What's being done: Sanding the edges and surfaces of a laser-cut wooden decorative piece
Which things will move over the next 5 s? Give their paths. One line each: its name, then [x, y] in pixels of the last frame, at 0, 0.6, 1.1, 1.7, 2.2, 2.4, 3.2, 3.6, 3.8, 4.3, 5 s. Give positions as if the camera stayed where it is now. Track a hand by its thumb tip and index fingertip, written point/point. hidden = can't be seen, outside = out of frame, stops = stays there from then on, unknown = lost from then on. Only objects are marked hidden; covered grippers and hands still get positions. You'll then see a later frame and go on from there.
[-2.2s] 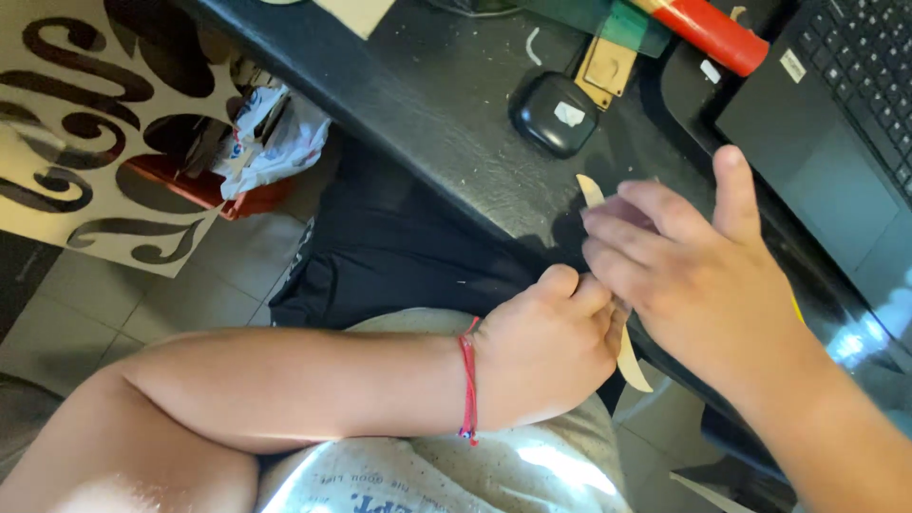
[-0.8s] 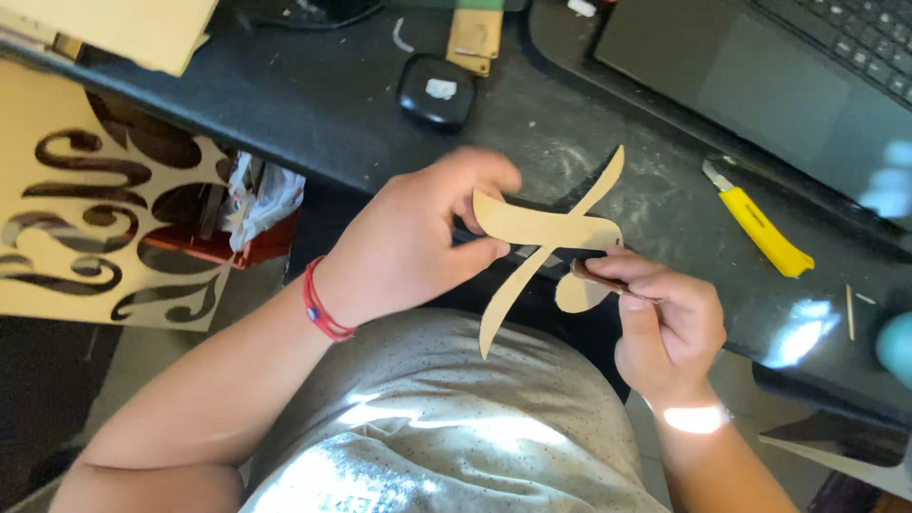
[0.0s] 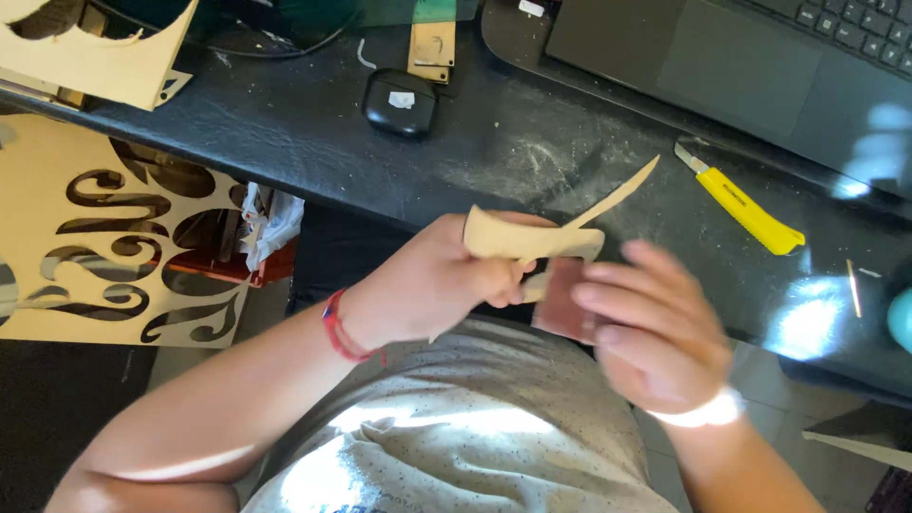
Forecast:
laser-cut wooden letter X: [549, 241] [564, 261] [559, 274] [576, 255] [583, 243] [555, 240] [529, 301] [601, 269] [599, 271] [611, 239] [605, 218]
folded reddish-brown sandpaper: [567, 299] [700, 166] [638, 193] [685, 167] [704, 170] [752, 179] [589, 251] [548, 279] [534, 283] [549, 268] [513, 280]
left hand: [516, 270]/[559, 244] [533, 296]/[557, 262] [533, 306]/[533, 302] [543, 292]/[546, 286] [537, 283]/[537, 286] [532, 262]/[542, 255] [537, 311]/[528, 321] [538, 316]/[522, 325] [527, 322]/[567, 281] [545, 304]/[561, 282] [543, 299]/[579, 234]
right hand: [591, 343]/[600, 339] [813, 190]/[711, 198] [612, 266]/[602, 261] [641, 233]/[630, 240] [657, 229]/[649, 234] [725, 244]/[717, 260] [559, 308]/[544, 307] [533, 326]/[546, 322] [519, 335]/[519, 307] [514, 311]/[545, 316] [507, 331]/[574, 303]

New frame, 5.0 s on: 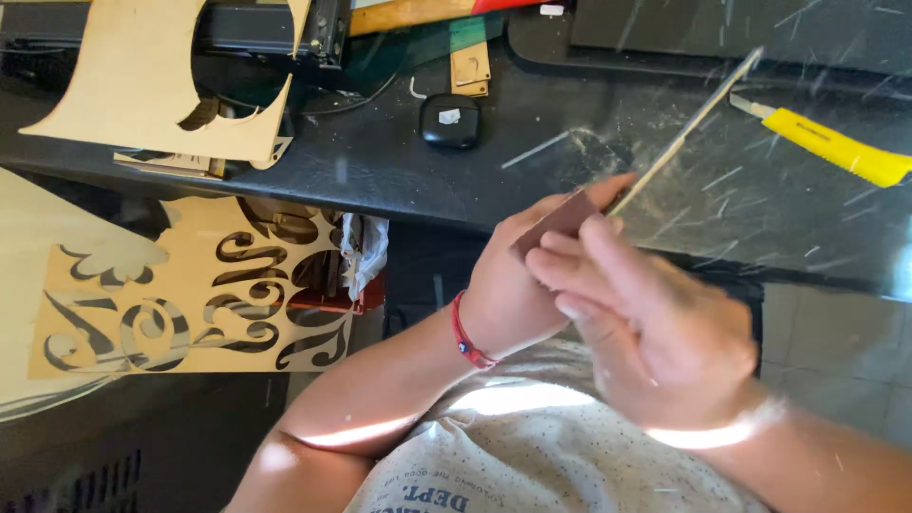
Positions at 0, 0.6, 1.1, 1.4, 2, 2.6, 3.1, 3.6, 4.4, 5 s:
laser-cut wooden letter X: [653, 170] [641, 158] [654, 183] [652, 159] [617, 203] [632, 253] [651, 254] [623, 239] [594, 248] [586, 236]
folded reddish-brown sandpaper: [559, 228] [636, 293] [636, 328] [637, 349] [657, 355] [661, 350] [661, 350] [608, 330] hidden hidden
left hand: [606, 261]/[628, 189] [606, 217]/[625, 170] [611, 242]/[636, 179] [592, 213]/[626, 151] [554, 261]/[567, 257] [554, 301]/[537, 315] [558, 307]/[557, 298] [564, 252]/[577, 237] [525, 238]/[545, 248] [517, 254]/[543, 185]
right hand: [566, 284]/[610, 229] [743, 262]/[642, 278] [709, 287]/[650, 281] [590, 283]/[629, 323] [611, 280]/[648, 319] [606, 298]/[602, 277] [625, 282]/[627, 269] [594, 275]/[606, 246] [695, 149]/[693, 132] [680, 222]/[686, 196]

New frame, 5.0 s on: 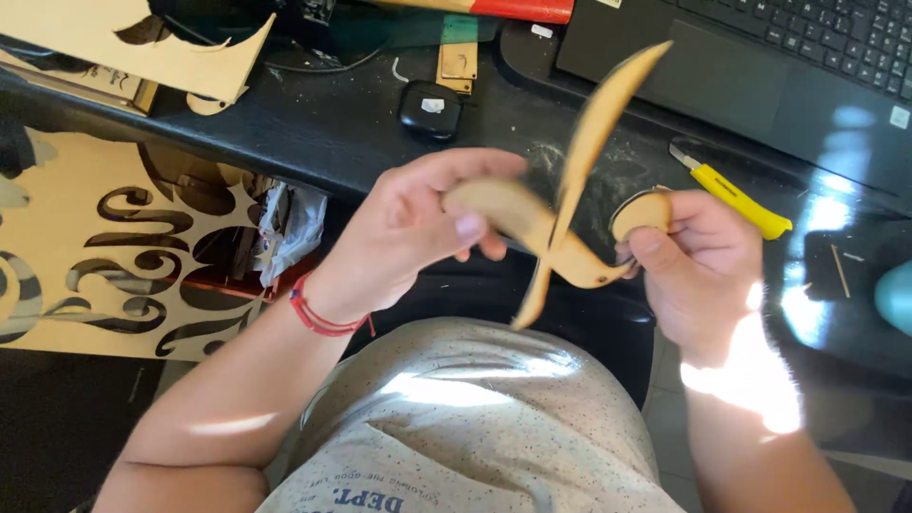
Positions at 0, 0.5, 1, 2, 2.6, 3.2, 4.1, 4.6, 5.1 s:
laser-cut wooden letter X: [556, 239] [510, 205] [528, 241] [559, 198] [583, 200] [544, 201] [520, 194] [520, 198] [531, 202]
folded reddish-brown sandpaper: hidden [653, 228] [615, 243] [613, 239] [695, 244] [611, 195] [578, 201] [567, 200] [686, 177]
left hand: [503, 245]/[530, 184] [502, 233]/[471, 256] [526, 266]/[489, 272] [569, 246]/[546, 235] [543, 198]/[547, 196] [542, 207]/[529, 201] [548, 159]/[542, 168] [546, 159]/[545, 171] [533, 161]/[552, 160]
right hand: [632, 239]/[636, 218] [627, 262]/[667, 197] [662, 272]/[640, 254] [636, 253]/[615, 231] [714, 250]/[709, 230] [603, 208]/[607, 201] [564, 198]/[553, 181] [555, 196]/[549, 185] [678, 183]/[713, 142]

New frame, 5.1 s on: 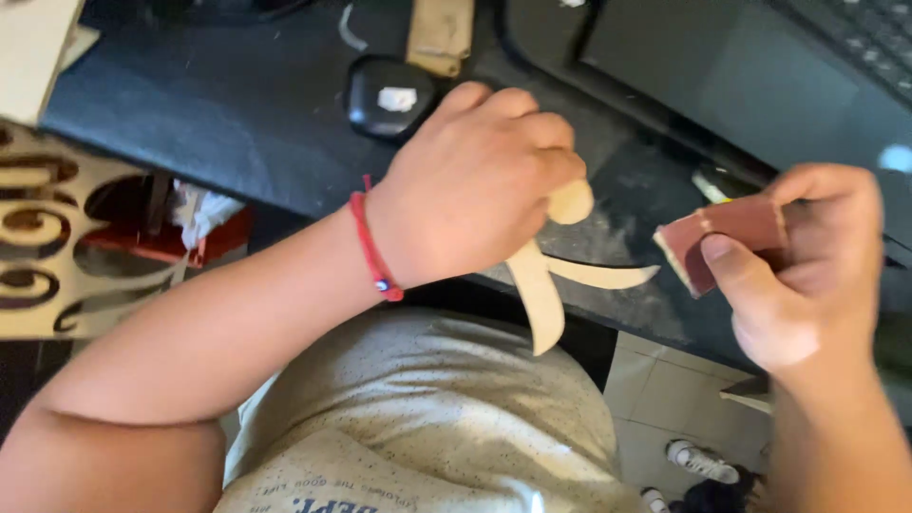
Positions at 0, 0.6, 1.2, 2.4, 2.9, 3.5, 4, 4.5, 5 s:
laser-cut wooden letter X: [527, 262] [594, 213] [553, 279] [719, 314] [666, 273] [704, 316] [606, 233] [638, 267] [637, 266]
folded reddish-brown sandpaper: [720, 239] [681, 312] [759, 349] [638, 320] [675, 297] [678, 332] [651, 231] [718, 231] [624, 295]
left hand: [531, 188]/[555, 189] [653, 331]/[733, 279] [564, 243]/[573, 163] [583, 321]/[582, 268] [569, 301]/[568, 257] [575, 323]/[586, 308] [520, 344]/[526, 330] [559, 305]/[560, 322] [581, 347]/[567, 264]
right hand: [707, 242]/[767, 206] [678, 299]/[742, 231] [761, 361]/[702, 379] [627, 308]/[654, 342] [665, 292]/[696, 312] [685, 341]/[697, 315] [647, 235]/[652, 233] [702, 238]/[700, 231] [623, 310]/[617, 260]

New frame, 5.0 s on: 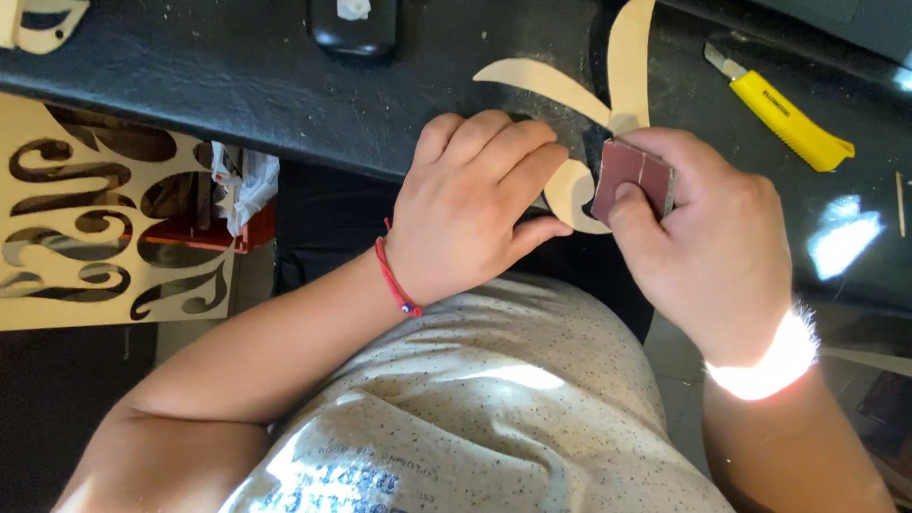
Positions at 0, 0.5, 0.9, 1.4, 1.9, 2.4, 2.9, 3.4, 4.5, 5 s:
laser-cut wooden letter X: [626, 120] [636, 113] [637, 111] [623, 109] [612, 107] [608, 106] [600, 104] [601, 102] [605, 97] [613, 96]
folded reddish-brown sandpaper: [633, 182] [677, 183] [674, 203] [643, 209] [639, 203] [645, 204] [653, 178] [651, 184] [684, 156] [626, 169]
left hand: [580, 232]/[560, 151] [599, 230]/[576, 156] [605, 226]/[587, 141] [595, 215]/[578, 146] [588, 218]/[560, 154] [582, 219]/[551, 157] [573, 207]/[566, 143] [565, 206]/[525, 170] [559, 249]/[605, 205] [571, 259]/[597, 204]
right hand: [631, 196]/[622, 147] [674, 183]/[674, 132] [675, 203]/[680, 186] [637, 206]/[619, 194] [618, 193]/[615, 190] [636, 203]/[622, 188] [636, 179]/[636, 168] [623, 171]/[626, 175] [675, 143]/[689, 132] [625, 168]/[613, 149]

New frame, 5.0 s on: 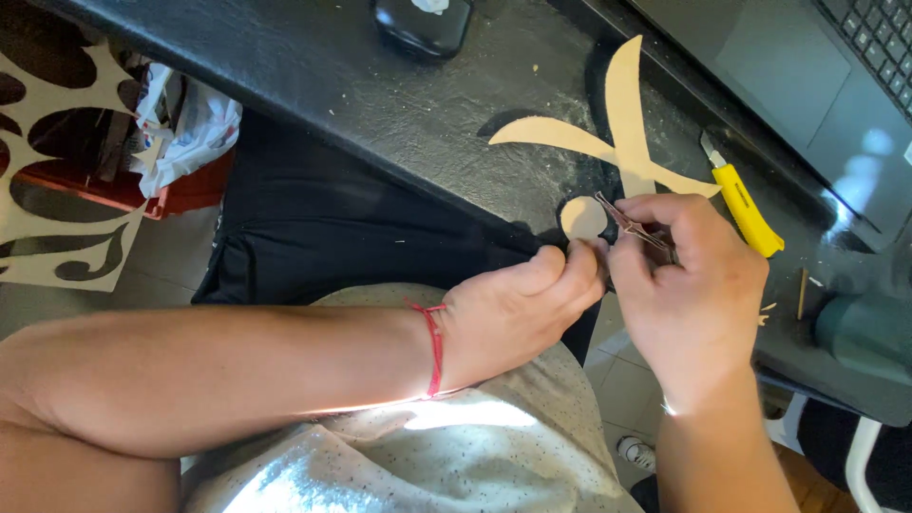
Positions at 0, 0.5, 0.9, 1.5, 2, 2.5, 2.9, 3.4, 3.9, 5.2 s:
laser-cut wooden letter X: [634, 162] [632, 162] [631, 165] [622, 155] [626, 156] [623, 156] [620, 146] [620, 134] [621, 149] [636, 183]
folded reddish-brown sandpaper: [636, 229] [606, 220] [580, 211] [549, 209] [570, 205] [592, 200] [575, 209] [575, 202] [570, 197] [701, 269]
left hand: [567, 300]/[598, 254] [566, 308]/[594, 264] [565, 311]/[595, 263] [565, 308]/[596, 259] [563, 306]/[594, 265] [564, 309]/[599, 258] [563, 307]/[597, 258] [558, 306]/[591, 263] [564, 306]/[596, 261] [611, 265]/[623, 248]
right hand: [634, 229]/[628, 210] [614, 228]/[596, 203] [613, 230]/[577, 209] [616, 228]/[553, 221] [569, 243]/[546, 256] [625, 219]/[589, 210] [610, 243]/[571, 205] [606, 230]/[566, 209] [611, 231]/[589, 232] [718, 300]/[698, 261]

